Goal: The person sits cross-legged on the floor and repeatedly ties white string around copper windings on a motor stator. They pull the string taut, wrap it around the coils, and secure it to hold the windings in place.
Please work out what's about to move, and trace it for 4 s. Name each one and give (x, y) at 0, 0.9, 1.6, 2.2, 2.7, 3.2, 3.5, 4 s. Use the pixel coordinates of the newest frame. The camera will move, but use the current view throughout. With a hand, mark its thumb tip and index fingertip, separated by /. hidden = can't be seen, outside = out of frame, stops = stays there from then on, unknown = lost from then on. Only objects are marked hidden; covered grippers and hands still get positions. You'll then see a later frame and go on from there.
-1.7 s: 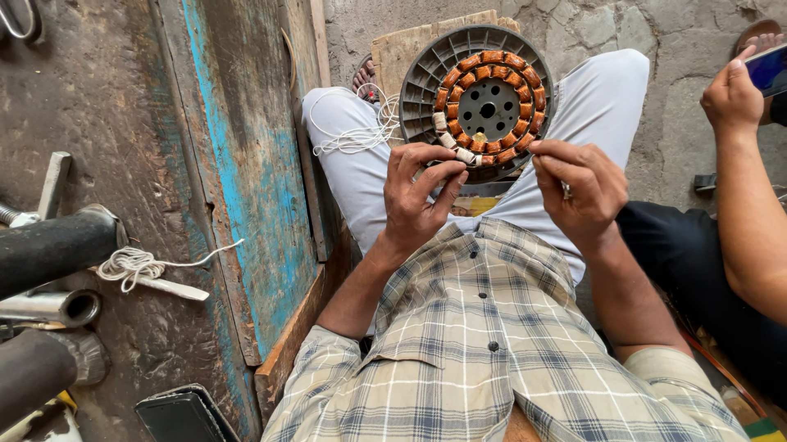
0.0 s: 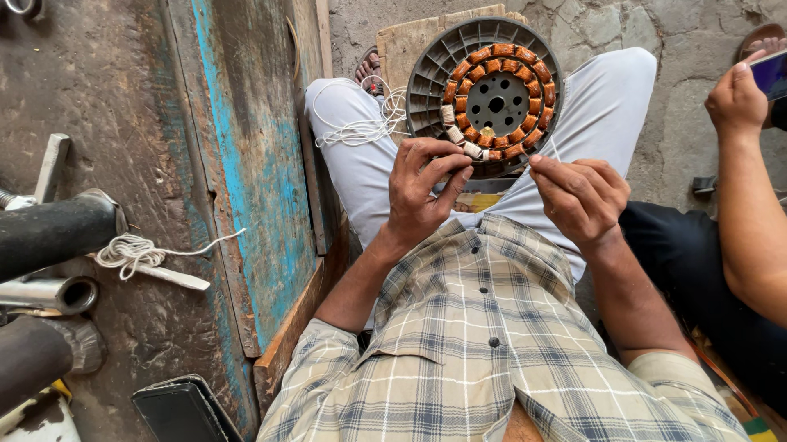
long white string: (363, 126) (362, 126) (362, 127) (470, 165) (475, 176) stops
left hand: (470, 171)/(466, 161) (465, 163)/(462, 154) (456, 181)/(464, 164) (496, 207)/(494, 195) (485, 261)/(496, 252) (464, 202)/(478, 197) (465, 215)/(475, 207) (469, 222)/(480, 211)
right hand: (531, 167)/(542, 175) (526, 133)/(533, 134) (516, 129)/(524, 126) (510, 176)/(516, 151) (516, 271)/(504, 231) (592, 129)/(632, 90) (646, 98)/(625, 107) (619, 119)/(607, 125)

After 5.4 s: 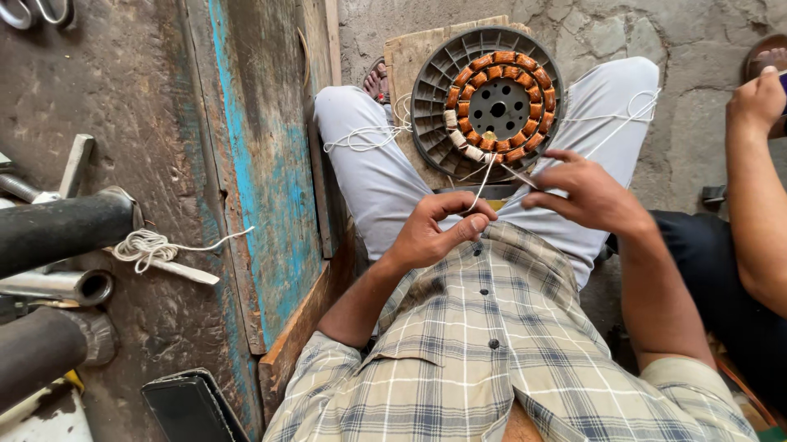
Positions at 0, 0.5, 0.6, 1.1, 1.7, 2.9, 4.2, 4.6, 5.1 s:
long white string: (484, 179) (481, 176) (482, 176) (484, 174) (505, 158) (538, 150) (468, 152) (463, 153) (472, 153)
left hand: (481, 224)/(490, 218) (479, 222)/(489, 216) (477, 223)/(486, 216) (474, 221)/(484, 214) (473, 220)/(482, 212) (471, 219)/(480, 209) (439, 189)/(459, 174) (449, 191)/(466, 173) (446, 184)/(465, 171)
right hand: (545, 195)/(547, 177) (534, 196)/(544, 183) (569, 184)/(576, 173) (567, 194)/(563, 183) (634, 143)/(629, 140) (652, 113)/(676, 88) (497, 167)/(503, 159) (489, 172)/(487, 157) (486, 166)/(496, 151)

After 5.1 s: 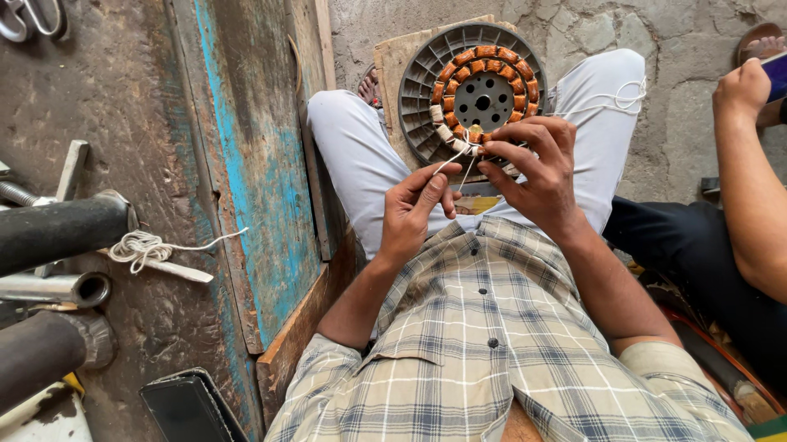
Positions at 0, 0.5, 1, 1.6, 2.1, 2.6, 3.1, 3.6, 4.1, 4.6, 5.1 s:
long white string: (465, 150) (479, 150) (516, 111) (502, 109) (521, 110) (609, 135) (502, 176) (574, 137) (577, 136) (575, 140) (579, 135)
left hand: (441, 182)/(459, 168) (455, 171)/(474, 155) (458, 150)/(461, 139) (474, 166)/(477, 158) (480, 170)/(482, 150) (487, 167)/(482, 151) (483, 163)/(477, 147) (471, 162)/(469, 152) (470, 162)/(479, 155) stops
right hand: (479, 163)/(488, 148) (485, 185)/(480, 180) (483, 166)/(485, 165) (481, 138)/(491, 135) (520, 129)/(534, 115) (724, 105)/(735, 91) (506, 196)/(508, 197) (507, 179)/(483, 203) (518, 174)/(493, 200) (511, 179)/(484, 195) (492, 189)/(474, 202)

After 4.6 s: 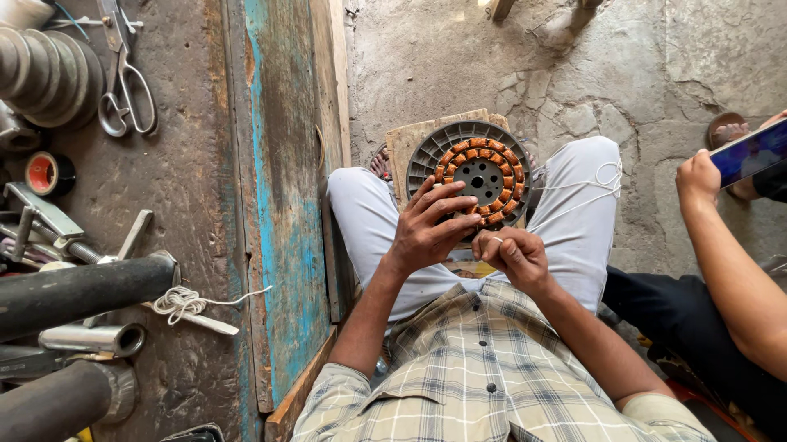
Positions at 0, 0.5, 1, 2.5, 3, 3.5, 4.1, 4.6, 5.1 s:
long white string: (566, 211) (568, 207) (563, 207) (550, 243) (473, 204) (460, 216) (450, 217) (459, 228) (470, 259)
left hand: (472, 230)/(478, 220) (473, 231)/(479, 220) (470, 231)/(478, 224) (414, 230)/(414, 219) (348, 209)/(348, 204) (361, 221)/(365, 226) (366, 219)/(369, 224) (382, 230)/(391, 234) (439, 253)/(445, 241)
right hand: (510, 245)/(487, 260) (493, 254)/(478, 266) (476, 264)/(464, 276) (563, 238)/(571, 234) (574, 211)/(582, 205) (539, 223)/(545, 215) (545, 221)/(551, 215) (533, 235)/(532, 224) (498, 264)/(499, 252)

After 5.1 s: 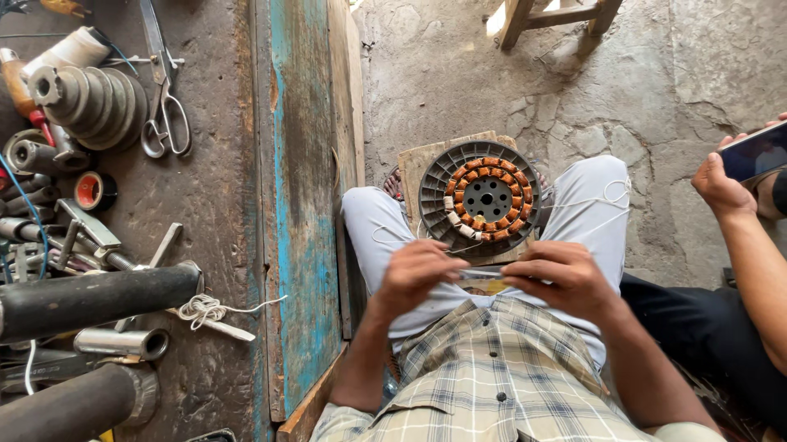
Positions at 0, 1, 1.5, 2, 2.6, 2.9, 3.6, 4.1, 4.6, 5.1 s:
long white string: (480, 276) (480, 248) (426, 231) (399, 229) (397, 228) (379, 228) (383, 227) (403, 234) (388, 228) (376, 224)
left hand: (449, 270)/(455, 258) (449, 274)/(436, 231) (380, 232)/(364, 214) (359, 218)/(348, 204) (356, 218)/(351, 208) (463, 274)/(462, 260) (480, 284)/(478, 277) (313, 248)/(338, 243) (414, 336)/(439, 317) (444, 253)/(439, 241)
right hand: (508, 282)/(509, 269) (497, 278)/(500, 266) (525, 253)/(530, 245) (537, 246)/(541, 237) (515, 251)/(517, 240) (492, 273)/(494, 261) (495, 279)/(497, 265) (547, 242)/(549, 231) (585, 220)/(586, 210) (492, 287)/(485, 275)

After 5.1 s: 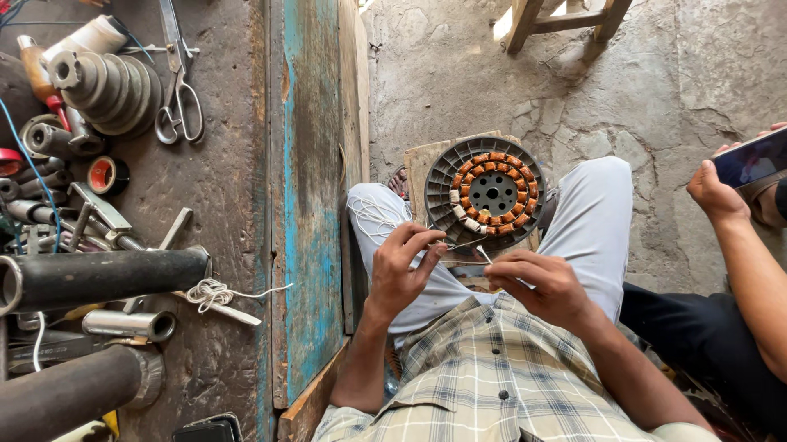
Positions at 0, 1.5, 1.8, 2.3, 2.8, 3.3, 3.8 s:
left hand: (448, 249)/(443, 237) (475, 272)/(471, 265) (463, 264)/(459, 259) (477, 261)/(472, 254) (471, 248)/(469, 244) (466, 249)/(464, 251) (480, 252)/(471, 247)
right hand: (495, 284)/(489, 272) (496, 274)/(491, 258) (538, 237)/(538, 230) (497, 255)/(495, 243) (508, 252)/(512, 241) (514, 248)/(518, 237) (518, 247)/(525, 237)

